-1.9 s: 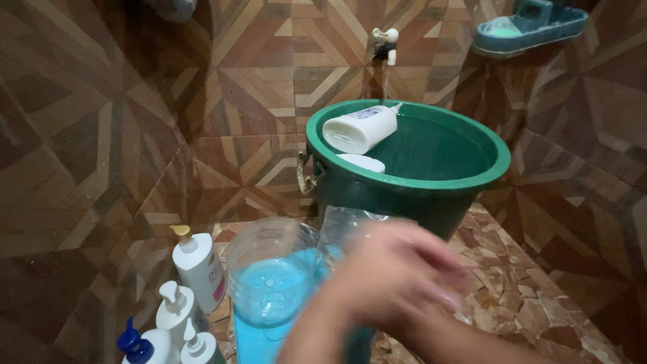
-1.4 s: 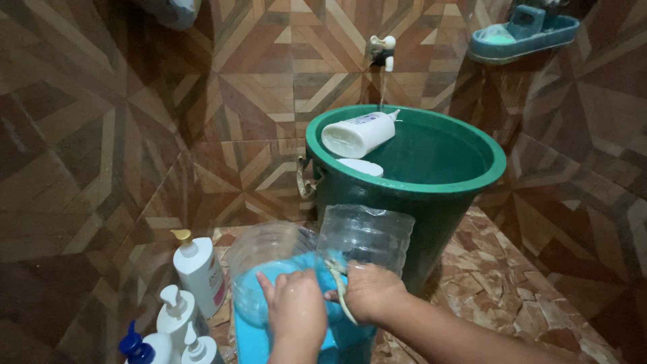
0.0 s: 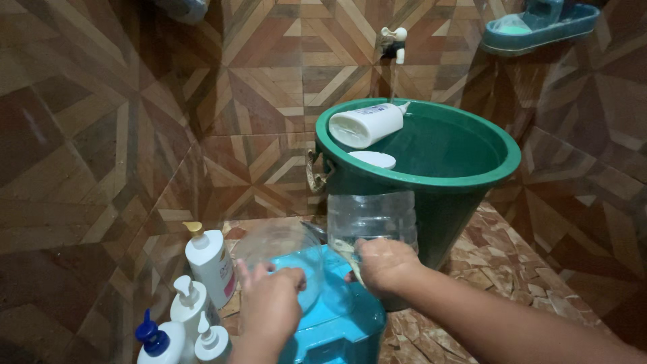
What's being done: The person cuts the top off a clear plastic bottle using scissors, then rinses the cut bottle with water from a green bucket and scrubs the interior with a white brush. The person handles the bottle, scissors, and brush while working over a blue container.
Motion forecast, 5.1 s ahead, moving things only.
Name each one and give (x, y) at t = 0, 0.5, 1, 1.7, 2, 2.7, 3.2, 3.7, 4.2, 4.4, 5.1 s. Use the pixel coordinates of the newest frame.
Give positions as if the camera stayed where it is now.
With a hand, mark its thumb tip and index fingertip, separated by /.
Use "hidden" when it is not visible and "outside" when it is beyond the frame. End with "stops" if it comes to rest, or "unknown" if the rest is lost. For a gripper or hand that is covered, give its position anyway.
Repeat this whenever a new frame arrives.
clear plastic bottle bottom half: (280, 269) (271, 267) (274, 268) (274, 262) (270, 262) (270, 266) (270, 264) (270, 257) (269, 257) (265, 254) (202, 194)
clear plastic bottle top half: (372, 226) (371, 229) (372, 233) (369, 227) (371, 229) (370, 236) (372, 233) (376, 274) (384, 279) (382, 279) (384, 284)
cream-handled scissors: (342, 248) (340, 256) (332, 248) (329, 243) (332, 248) (325, 250) (328, 239) (324, 220) (328, 212) (320, 194) (296, 284)
left hand: (289, 293)/(302, 285) (301, 287)/(307, 278) (301, 292)/(312, 282) (290, 298)/(303, 293) (285, 297)/(289, 274) (291, 299)/(301, 295) (284, 298)/(287, 286) (310, 277)/(299, 252) (304, 275)/(290, 262) (294, 264)/(290, 264) (247, 223)/(244, 220)
right hand: (344, 280)/(364, 258) (338, 293)/(366, 272) (333, 289)/(361, 269) (338, 283)/(360, 267) (362, 290)/(364, 276) (340, 292)/(354, 266) (321, 269)/(357, 271) (352, 242)/(353, 208) (341, 249)/(355, 213) (330, 222)/(340, 197) (301, 307)/(307, 302)

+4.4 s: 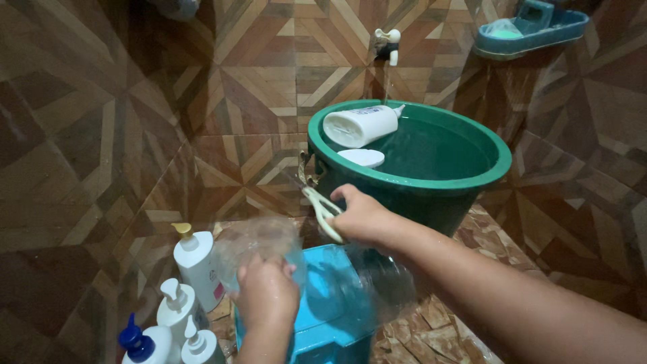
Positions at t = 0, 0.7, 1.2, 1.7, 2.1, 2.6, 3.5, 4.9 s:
clear plastic bottle bottom half: (259, 258) (194, 197) (230, 195) (288, 201) (276, 222) (256, 205) (296, 237) (298, 230)
cream-handled scissors: (313, 197) (290, 288) (295, 299) stops
left hand: (288, 267)/(283, 268) (240, 226)/(237, 223) (269, 235)/(266, 232) (313, 246)/(291, 233) (252, 245)/(235, 229) (221, 214)/(236, 211) (255, 217)/(276, 218) (257, 216)/(260, 209)
right hand: (324, 225)/(334, 200) (294, 311)/(300, 306) (306, 245)/(307, 232) (321, 228)/(332, 184) (311, 242)/(322, 174) (302, 180)/(311, 183) (289, 236)/(294, 245) (288, 258)/(296, 244)

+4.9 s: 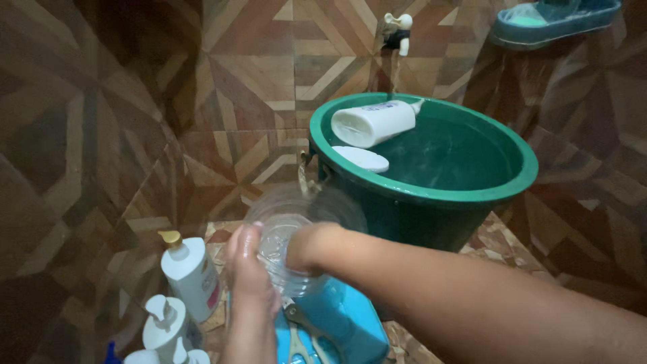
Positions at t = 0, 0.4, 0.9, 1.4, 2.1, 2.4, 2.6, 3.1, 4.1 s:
clear plastic bottle bottom half: (300, 241) (301, 238) (307, 243) (255, 231) (246, 176) (216, 186) (240, 195) (270, 236) (232, 218)
left hand: (254, 226)/(258, 216) (258, 224)/(252, 220) (257, 225)/(249, 219) (226, 256)/(239, 237) (253, 240)/(251, 231) (210, 228)/(218, 205) (221, 236)/(183, 214) (241, 228)/(218, 231) (274, 259)/(226, 195)
right hand: (289, 269)/(297, 252) (307, 270)/(314, 267) (313, 274)/(314, 272) (282, 221)/(307, 180) (266, 243)/(260, 124) (258, 210)/(284, 165) (381, 129)/(375, 137) (311, 160)/(301, 173) (303, 346)/(318, 337)

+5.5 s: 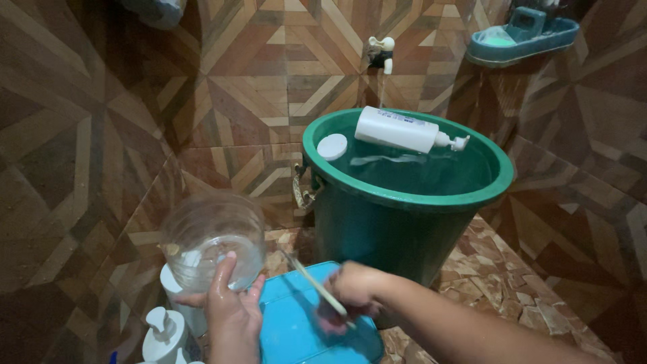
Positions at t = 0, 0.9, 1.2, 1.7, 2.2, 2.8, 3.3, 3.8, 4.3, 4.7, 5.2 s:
clear plastic bottle bottom half: (214, 243) (243, 234) (216, 236) (216, 234) (214, 235) (217, 237) (231, 237) (237, 242) (240, 242) (243, 246) (245, 254)
cream-handled scissors: (313, 282) (270, 180) (299, 205) (289, 245) (288, 244) (298, 246) (304, 240) (308, 234) (312, 230) (314, 226) (315, 225)
left hand: (233, 258)/(178, 297) (219, 232)/(177, 246) (214, 238)/(156, 267) (244, 250)/(148, 272) (239, 248)/(152, 275) (240, 249)/(157, 272) (249, 253)/(171, 257) (243, 252)/(177, 254) (235, 252)/(188, 252) (218, 259)/(193, 252) (210, 263)/(204, 247)
right hand: (316, 302)/(317, 311) (291, 213)/(291, 188) (291, 232)/(312, 218) (277, 281)/(312, 273) (275, 277)/(309, 272) (291, 282)/(315, 273) (295, 275)/(324, 268) (304, 265)/(324, 259) (310, 266)/(330, 253) (314, 262)/(334, 246) (316, 263)/(336, 240)

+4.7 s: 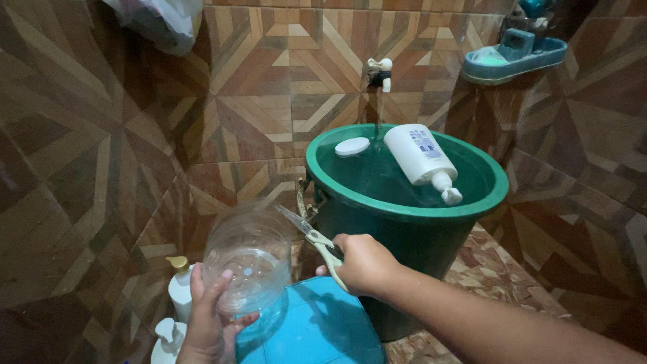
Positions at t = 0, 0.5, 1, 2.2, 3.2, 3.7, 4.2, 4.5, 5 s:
clear plastic bottle bottom half: (248, 259) (249, 266) (242, 256) (237, 244) (252, 250) (254, 250) (264, 249) (263, 251) (269, 262)
cream-handled scissors: (316, 239) (318, 238) (317, 233) (311, 234) (320, 237) (323, 232) (325, 230) (328, 230) (334, 230)
left hand: (224, 271)/(199, 265) (217, 276)/(210, 260) (195, 267)/(178, 268) (248, 247)/(186, 264) (262, 264)/(203, 267) (259, 260)/(203, 261) (250, 268)/(219, 253) (245, 263)/(220, 255) (237, 268)/(228, 255)
right hand: (316, 274)/(336, 259) (318, 274)/(337, 252) (321, 267)/(340, 251) (313, 270)/(336, 255) (314, 274)/(346, 258) (323, 267)/(347, 254) (318, 265)/(347, 251) (328, 264)/(350, 254) (335, 265)/(358, 247)

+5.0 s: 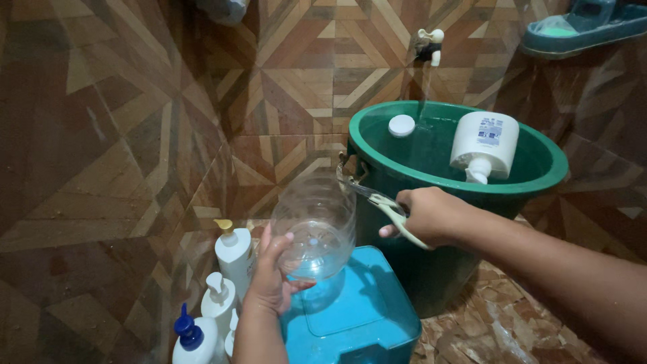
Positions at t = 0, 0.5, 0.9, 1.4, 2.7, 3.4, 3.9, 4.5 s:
clear plastic bottle bottom half: (313, 227) (303, 221) (288, 215) (298, 209) (309, 210) (297, 215) (292, 215) (301, 206)
cream-handled scissors: (379, 201) (370, 209) (359, 208) (366, 203) (376, 192) (367, 208) (362, 209) (370, 198)
left hand: (286, 230)/(274, 219) (290, 225)/(251, 238) (282, 225)/(250, 243) (302, 227)/(251, 225) (288, 226)/(267, 216) (282, 221)/(237, 245) (283, 218)/(246, 214) (289, 217)/(255, 202)
right hand: (380, 235)/(402, 220) (370, 242)/(395, 237) (358, 245)/(383, 234) (357, 239)/(392, 223) (377, 230)/(404, 221) (363, 242)/(389, 234) (359, 247)/(390, 235) (369, 232)/(396, 228)

